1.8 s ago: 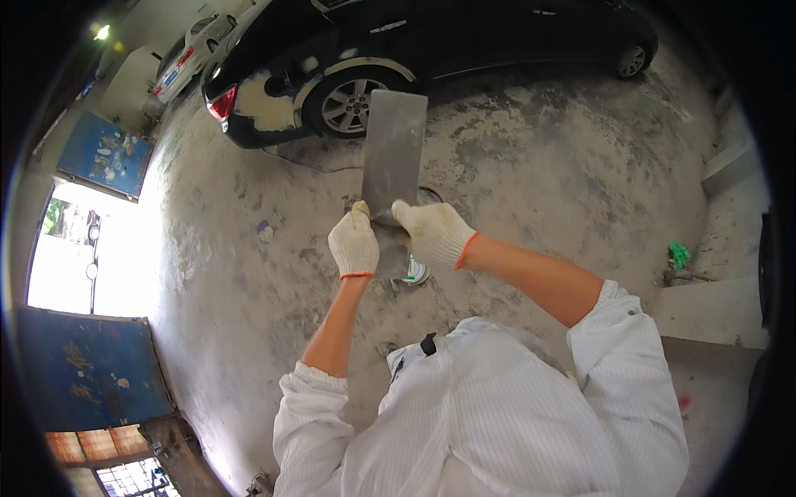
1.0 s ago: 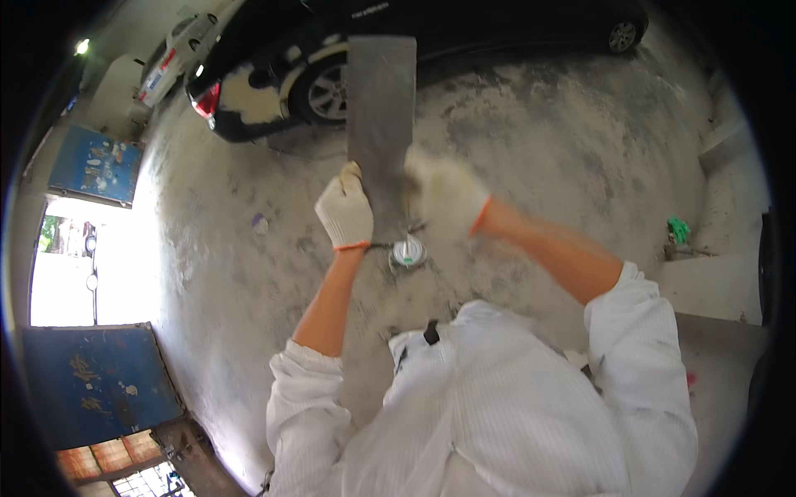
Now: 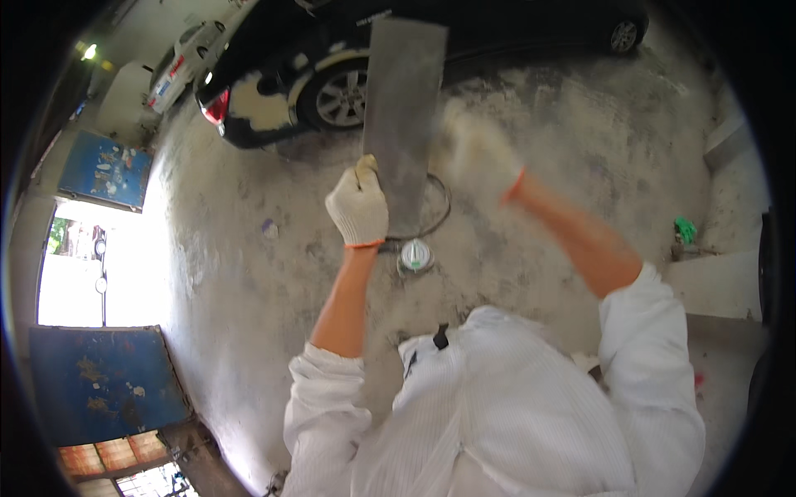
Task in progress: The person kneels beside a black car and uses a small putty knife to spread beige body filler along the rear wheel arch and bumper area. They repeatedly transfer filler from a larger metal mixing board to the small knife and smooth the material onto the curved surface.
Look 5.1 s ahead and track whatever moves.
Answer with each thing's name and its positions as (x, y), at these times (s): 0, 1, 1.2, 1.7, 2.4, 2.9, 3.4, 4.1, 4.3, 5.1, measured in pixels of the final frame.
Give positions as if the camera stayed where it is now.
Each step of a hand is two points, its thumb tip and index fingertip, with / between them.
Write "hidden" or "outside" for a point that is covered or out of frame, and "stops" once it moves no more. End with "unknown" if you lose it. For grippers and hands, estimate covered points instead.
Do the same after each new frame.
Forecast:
large rectangular metal mixing board: (402, 122) (380, 146) (388, 206) (379, 265) (272, 182) (258, 238) (253, 251) (310, 217) (307, 226) (268, 244)
small metal putty knife: (442, 147) (434, 102) (433, 102) (354, 222) (358, 214) (370, 214) (345, 267) (367, 197) (374, 176) (379, 239)
left hand: (367, 161)/(373, 175) (371, 201)/(356, 222) (379, 239)/(394, 257) (392, 234)/(406, 247) (295, 207)/(319, 210) (251, 252)/(286, 242) (238, 257)/(272, 248) (300, 226)/(334, 238) (308, 233)/(341, 243) (270, 262)/(298, 254)
right hand: (426, 151)/(425, 128) (432, 82)/(420, 107) (432, 78)/(428, 86) (353, 213)/(359, 177) (383, 231)/(353, 212) (367, 231)/(351, 215) (353, 258)/(352, 258) (340, 222)/(340, 230) (360, 159)/(355, 200) (374, 219)/(378, 228)

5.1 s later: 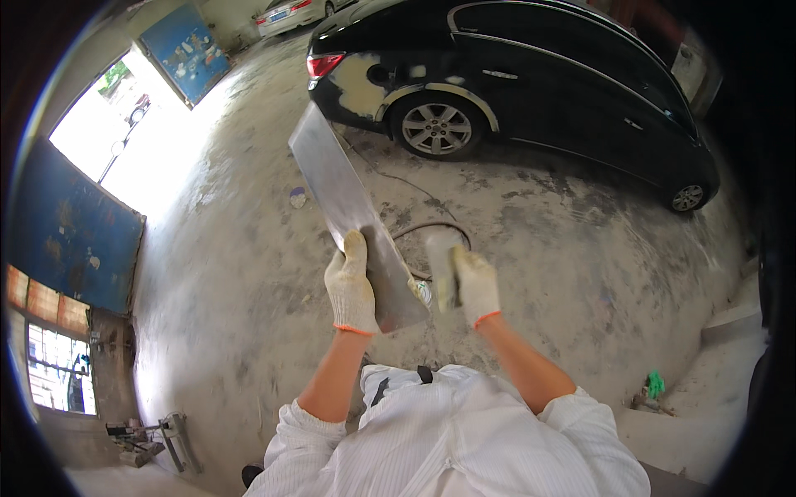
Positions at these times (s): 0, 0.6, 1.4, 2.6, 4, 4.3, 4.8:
large rectangular metal mixing board: (357, 217) (338, 229) (389, 233) (337, 194) (413, 178) (412, 176) (360, 186)
small metal putty knife: (443, 270) (425, 300) (446, 264) (465, 257) hidden hidden (458, 296)
left hand: (353, 235)/(373, 242) (330, 224)/(352, 233) (379, 236)/(397, 254) (358, 230)/(363, 236) (390, 237)/(396, 255) (388, 225)/(391, 256) (342, 194)/(367, 211)
right hand: (451, 252)/(445, 261) (437, 298)/(434, 291) (447, 274)/(446, 268) (458, 246)/(458, 231) (405, 269)/(430, 244) (405, 272)/(423, 254) (439, 275)/(432, 267)

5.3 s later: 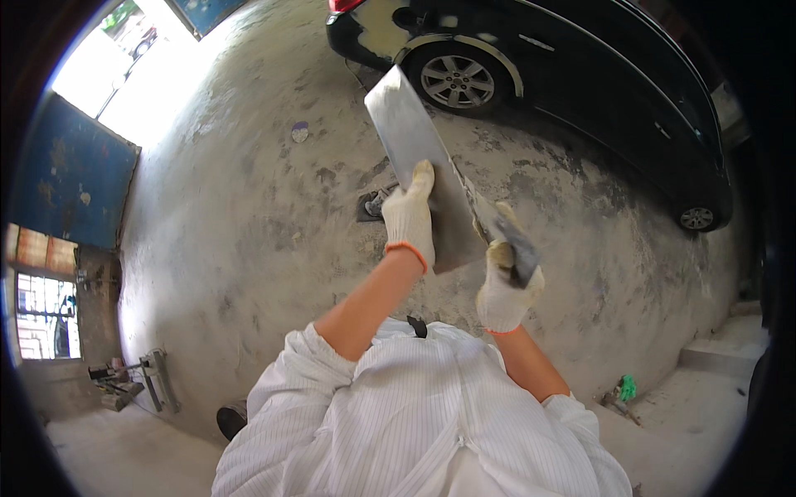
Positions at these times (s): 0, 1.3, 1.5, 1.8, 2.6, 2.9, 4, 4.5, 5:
large rectangular metal mixing board: (423, 168) (440, 194) (442, 179) (375, 113) (494, 211) (461, 141) (416, 221) (439, 154) (520, 203)
small metal putty knife: (510, 242) (530, 146) (540, 149) (530, 200) (578, 153) (481, 271) (480, 222) (509, 246) (530, 282)
left hand: (420, 165)/(428, 181) (423, 173)/(440, 209) (444, 188)/(444, 204) (383, 141)/(380, 155) (475, 260)/(461, 257) (449, 208)/(435, 208) (401, 207)/(432, 222) (436, 167)/(442, 190) (526, 226)/(506, 246)
right hand: (498, 248)/(508, 220) (552, 134)/(547, 137) (568, 132)/(560, 131) (540, 184)/(545, 181) (603, 144)/(588, 141) (488, 225)/(472, 248) (487, 224)/(494, 194) (502, 273)/(504, 259) (535, 288)/(539, 260)

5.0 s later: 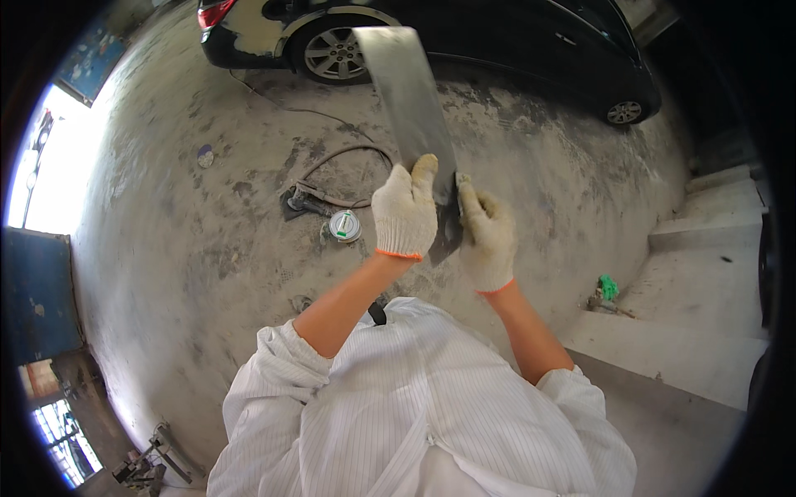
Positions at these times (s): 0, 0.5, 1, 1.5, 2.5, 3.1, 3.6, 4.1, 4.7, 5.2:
large rectangular metal mixing board: (417, 137) (392, 151) (375, 161) (398, 157) (349, 124) (345, 121) (363, 146) (351, 67) (284, 222) (163, 231)
small metal putty knife: (459, 214) (510, 241) (425, 208) (471, 99) (353, 212) (354, 217) (406, 114) (368, 218) (376, 139) (133, 285)
left hand: (430, 156)/(419, 186) (371, 175)/(371, 200) (370, 162)/(369, 190) (364, 185)/(347, 212) (320, 166)/(321, 188) (313, 177)/(320, 199) (318, 167)/(309, 192) (318, 134)/(301, 153) (262, 249)/(287, 269) (168, 261)/(188, 250)
right hand: (468, 218)/(461, 189) (519, 232)/(512, 233) (429, 171)/(422, 171) (471, 110)/(476, 109) (374, 174)/(375, 161) (371, 198)/(381, 188) (383, 133)/(395, 126) (363, 178)/(356, 197) (373, 111)/(356, 112) (127, 274)/(131, 258)

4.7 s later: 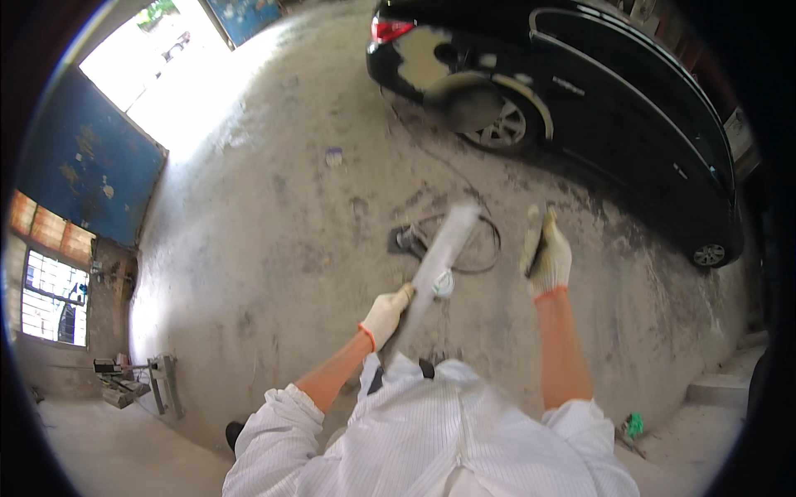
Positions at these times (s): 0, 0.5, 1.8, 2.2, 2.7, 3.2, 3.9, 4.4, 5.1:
large rectangular metal mixing board: (433, 273) (310, 219) (204, 171) (247, 132) (296, 64) (297, 72) (368, 76) (387, 85) (410, 97)
small metal putty knife: (536, 245) (267, 253) (267, 126) (301, 122) (333, 91) (301, 82) (365, 79) (382, 89) (401, 101)
left hand: (407, 287)/(416, 311) (303, 247)/(329, 250) (233, 154)/(232, 158) (269, 130)/(266, 134) (295, 75)/(297, 79) (284, 70)/(295, 77) (271, 101)/(278, 107) (279, 93)/(283, 100) (374, 8)/(372, 13)
right hand: (544, 223)/(528, 215) (267, 241)/(274, 228) (264, 138)/(268, 130) (301, 121)/(304, 121) (334, 84)/(335, 88) (304, 76)/(301, 84) (364, 76)/(361, 82) (375, 175)/(382, 179) (403, 97)/(404, 104)

